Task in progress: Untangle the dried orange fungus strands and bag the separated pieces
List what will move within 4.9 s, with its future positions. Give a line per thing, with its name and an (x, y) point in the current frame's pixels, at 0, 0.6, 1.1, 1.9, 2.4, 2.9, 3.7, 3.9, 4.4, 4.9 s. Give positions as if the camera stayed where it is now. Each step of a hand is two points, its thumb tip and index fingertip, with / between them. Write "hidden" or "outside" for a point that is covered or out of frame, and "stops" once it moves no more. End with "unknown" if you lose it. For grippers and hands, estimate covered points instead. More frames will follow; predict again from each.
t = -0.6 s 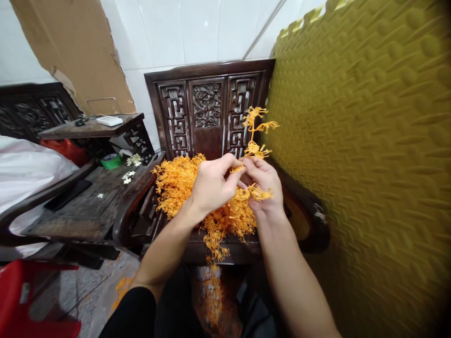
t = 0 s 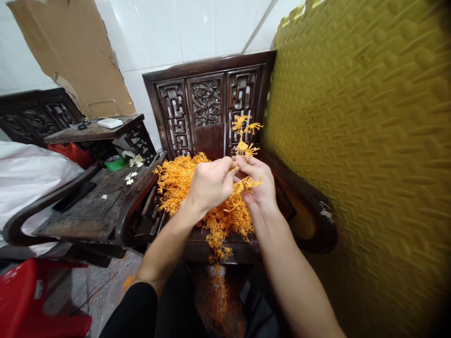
orange fungus sprig: (245, 150) (239, 143) (215, 150) (224, 153) (227, 155) (227, 154) (228, 153) (216, 157) (228, 158) (230, 163)
left hand: (234, 168)/(237, 173) (212, 158)/(220, 153) (223, 161)/(225, 168) (222, 168)/(218, 178) (231, 171)/(222, 186) (231, 189)/(234, 204) (223, 151)/(221, 168) (236, 154)/(214, 174) (238, 163)/(217, 178) (241, 173)/(235, 160)
right hand: (234, 156)/(235, 158) (233, 161)/(236, 169) (227, 167)/(229, 159) (230, 159)/(226, 164) (228, 163)/(232, 170) unknown

